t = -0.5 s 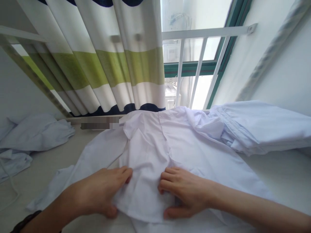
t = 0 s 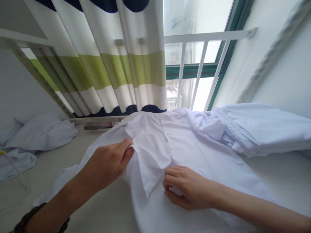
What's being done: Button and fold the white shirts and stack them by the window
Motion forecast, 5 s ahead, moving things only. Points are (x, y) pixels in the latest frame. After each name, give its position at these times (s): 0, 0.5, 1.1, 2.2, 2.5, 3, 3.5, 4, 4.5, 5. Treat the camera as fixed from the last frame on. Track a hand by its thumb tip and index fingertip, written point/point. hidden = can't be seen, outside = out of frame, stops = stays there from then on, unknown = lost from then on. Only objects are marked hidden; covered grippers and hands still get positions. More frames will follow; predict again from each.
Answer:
left hand: (132, 151)/(129, 153) (129, 177)/(124, 172) (93, 219)/(109, 189) (138, 222)/(135, 199) (137, 205)/(143, 202) (162, 200)/(168, 172) (166, 176)/(166, 156) (167, 169)/(169, 149) (167, 163)/(174, 152) (164, 164)/(173, 156)
right hand: (167, 198)/(165, 194) (163, 175)/(161, 171) (166, 183)/(156, 186) (184, 207)/(173, 194) (184, 210)/(177, 208) (188, 192)/(184, 181) (199, 180)/(205, 177) (199, 205)/(196, 190) (208, 219)/(203, 192) (178, 174)/(190, 178)

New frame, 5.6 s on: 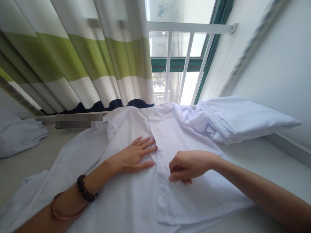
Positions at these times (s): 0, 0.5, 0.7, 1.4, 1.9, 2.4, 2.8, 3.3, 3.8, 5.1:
left hand: (153, 165)/(159, 149) (180, 231)/(194, 194) (176, 215)/(184, 187) (174, 207)/(176, 211) (180, 230)/(182, 229) (167, 193)/(169, 163) (156, 162)/(155, 143) (155, 138)/(153, 127) (152, 129)/(151, 123) (157, 130)/(154, 121)
right hand: (173, 181)/(183, 182) (186, 150)/(181, 137) (187, 147)/(181, 136) (210, 217)/(206, 196) (222, 232)/(213, 214) (180, 158)/(174, 142) (173, 150)/(169, 135) (162, 139)/(163, 128) (158, 137)/(160, 127) (163, 130)/(165, 122)

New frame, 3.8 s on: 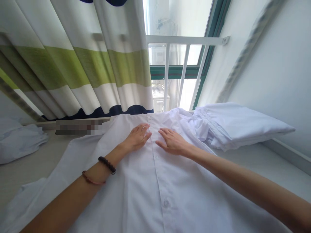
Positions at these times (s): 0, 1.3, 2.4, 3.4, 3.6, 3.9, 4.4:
left hand: (151, 135)/(150, 128) (156, 136)/(153, 127) (156, 141)/(152, 131) (163, 148)/(160, 135) (165, 153)/(161, 154) (149, 141)/(145, 148) (145, 167)/(155, 153)
right hand: (156, 144)/(158, 133) (162, 136)/(164, 128) (215, 86)/(217, 85) (177, 134)/(178, 134) (179, 130)/(178, 130) (179, 129)/(178, 128) (189, 143)/(181, 129)

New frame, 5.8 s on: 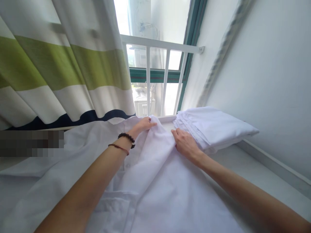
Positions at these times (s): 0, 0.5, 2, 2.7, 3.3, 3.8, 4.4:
left hand: (156, 123)/(155, 123) (158, 123)/(152, 109) (156, 134)/(154, 127) (161, 120)/(158, 124) (159, 122)/(156, 114) (145, 145)/(146, 137) (142, 154)/(147, 146)
right hand: (179, 137)/(175, 136) (179, 135)/(177, 134) (185, 144)/(181, 146) (178, 145)/(174, 136) (185, 147)/(179, 142) (170, 141)/(165, 136) (164, 137)/(167, 130)

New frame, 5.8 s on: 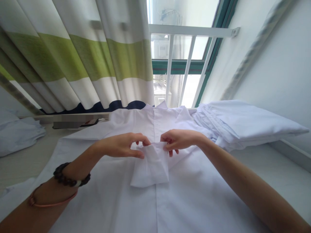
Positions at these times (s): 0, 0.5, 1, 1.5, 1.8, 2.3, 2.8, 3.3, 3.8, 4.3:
left hand: (145, 156)/(151, 151) (143, 150)/(145, 149) (142, 144)/(143, 143) (143, 146)/(146, 143) (146, 147)/(147, 146) (145, 144)/(147, 143) (149, 147)/(148, 147) (149, 148)/(149, 145) (148, 148)/(149, 146) (150, 146)/(150, 145)
right hand: (168, 150)/(165, 151) (163, 135)/(157, 135) (157, 135)/(153, 135) (150, 137)/(147, 141) (149, 143)/(150, 145) (154, 145)/(154, 141) (154, 151)/(155, 146) (155, 149)/(153, 150) (151, 152)/(152, 151) (151, 146)/(152, 149)

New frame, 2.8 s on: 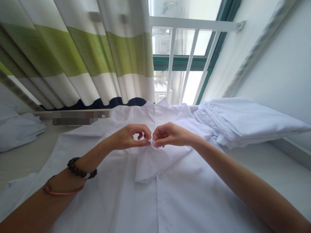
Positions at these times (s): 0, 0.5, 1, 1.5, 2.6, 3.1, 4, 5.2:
left hand: (150, 143)/(148, 143) (150, 144)/(150, 142) (149, 145)/(149, 142) (151, 143)/(150, 141) (147, 142)/(147, 144) (147, 143)/(146, 145) (149, 138)/(147, 141) (147, 143)/(141, 147)
right hand: (155, 147)/(156, 143) (155, 145)/(154, 147) (151, 149)/(153, 148) (152, 143)/(152, 146) (149, 146)/(160, 148) (151, 146)/(162, 147) (153, 141)/(160, 143) (151, 142)/(153, 146)

